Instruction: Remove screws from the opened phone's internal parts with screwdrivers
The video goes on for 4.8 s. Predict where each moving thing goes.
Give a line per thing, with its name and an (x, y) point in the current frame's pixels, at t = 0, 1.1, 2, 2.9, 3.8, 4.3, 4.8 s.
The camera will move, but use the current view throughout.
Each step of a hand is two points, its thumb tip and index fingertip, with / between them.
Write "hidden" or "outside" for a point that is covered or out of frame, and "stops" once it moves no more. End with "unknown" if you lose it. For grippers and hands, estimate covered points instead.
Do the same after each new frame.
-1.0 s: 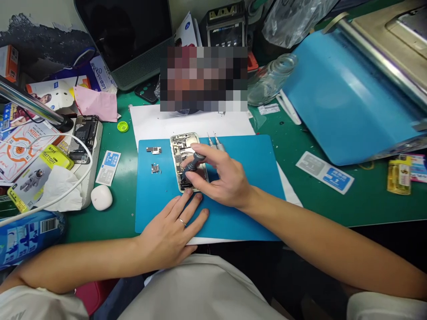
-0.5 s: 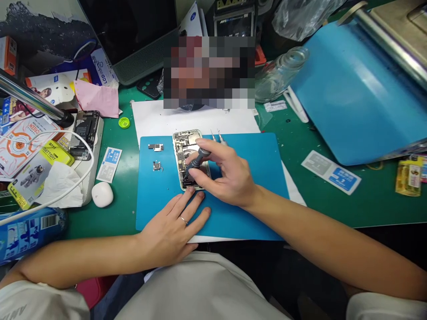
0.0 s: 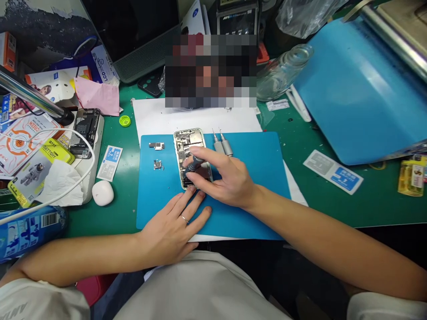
dark grey precision screwdriver: (193, 164) (193, 172) (198, 162) (195, 168) (191, 173) (192, 171) (195, 168)
right hand: (189, 173)/(189, 150) (189, 177)/(182, 169) (190, 173)/(196, 149) (187, 179)/(188, 155) (182, 181)/(182, 169) (184, 179)/(185, 165) (188, 178)/(193, 157)

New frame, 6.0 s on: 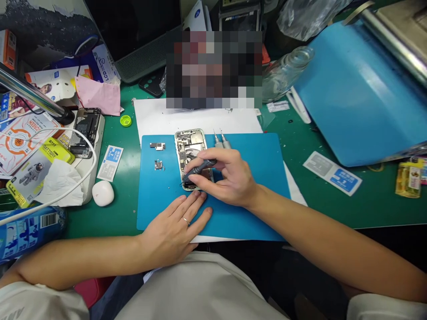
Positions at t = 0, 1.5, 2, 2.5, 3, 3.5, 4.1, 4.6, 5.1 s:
dark grey precision screwdriver: (202, 167) (214, 163) (205, 170) (203, 172) (226, 162) (230, 179) (224, 180) (220, 180) (220, 181)
left hand: (200, 244)/(210, 208) (200, 243)/(211, 209) (202, 243)/(211, 209) (201, 244)/(211, 208) (208, 234)/(208, 223) (203, 213)/(206, 207) (198, 206)/(201, 212) (204, 210)/(205, 214) (206, 212)/(205, 215)
right hand: (191, 177)/(196, 157) (202, 170)/(208, 152) (194, 177)/(191, 164) (193, 180)/(190, 166) (214, 168)/(230, 148) (223, 187)/(257, 157) (218, 185)/(245, 156) (217, 182)/(235, 157) (215, 184)/(232, 158)

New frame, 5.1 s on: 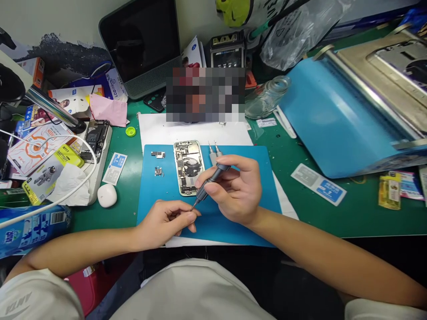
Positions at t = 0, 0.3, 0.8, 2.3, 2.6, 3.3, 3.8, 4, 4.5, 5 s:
dark grey precision screwdriver: (209, 185) (209, 183) (208, 185) (216, 166) (212, 158) (206, 171) (207, 174) (209, 174) (206, 176) (201, 179)
right hand: (206, 188)/(217, 167) (208, 186)/(219, 164) (206, 188)/(216, 166) (210, 172)/(225, 146) (210, 158)/(219, 133) (200, 178)/(207, 158) (203, 181)/(210, 162) (204, 180)/(212, 163) (200, 183)/(207, 165) (200, 186)/(201, 171)

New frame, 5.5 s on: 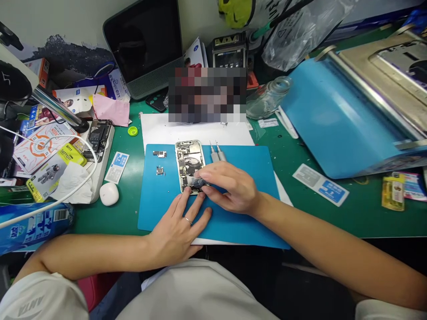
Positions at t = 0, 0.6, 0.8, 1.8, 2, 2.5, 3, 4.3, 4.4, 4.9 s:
dark grey precision screwdriver: (199, 182) (200, 184) (200, 183) (198, 184) (201, 181) (202, 181) (200, 182) (203, 181) (203, 180) (189, 188)
right hand: (203, 187)/(198, 177) (205, 187)/(199, 179) (205, 188)/(200, 179) (202, 188)/(196, 178) (200, 188)/(198, 176) (200, 187)/(202, 173) (200, 187)/(200, 174) (199, 186)/(200, 170) (201, 185)/(200, 169) (193, 193)/(191, 186)

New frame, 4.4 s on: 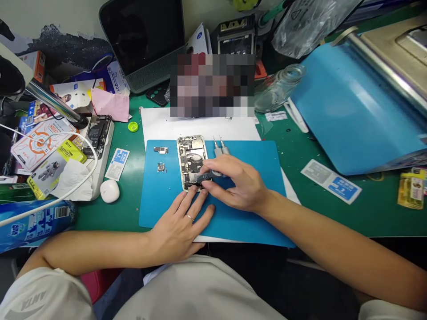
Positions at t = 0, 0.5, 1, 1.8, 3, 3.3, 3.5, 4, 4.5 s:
dark grey precision screwdriver: (205, 177) (191, 185) (196, 182) (221, 151) (216, 156) stops
left hand: (206, 243)/(212, 207) (206, 243)/(212, 206) (207, 244)/(212, 207) (189, 177)/(182, 172) (189, 177)/(188, 177) stops
right hand: (203, 182)/(203, 166) (195, 190)/(192, 183) (196, 186)/(191, 176) (219, 154)/(234, 132) (214, 160)/(226, 139) (213, 161)/(225, 139) (213, 162)/(224, 140) (213, 163)/(223, 140) (210, 166)/(225, 141)

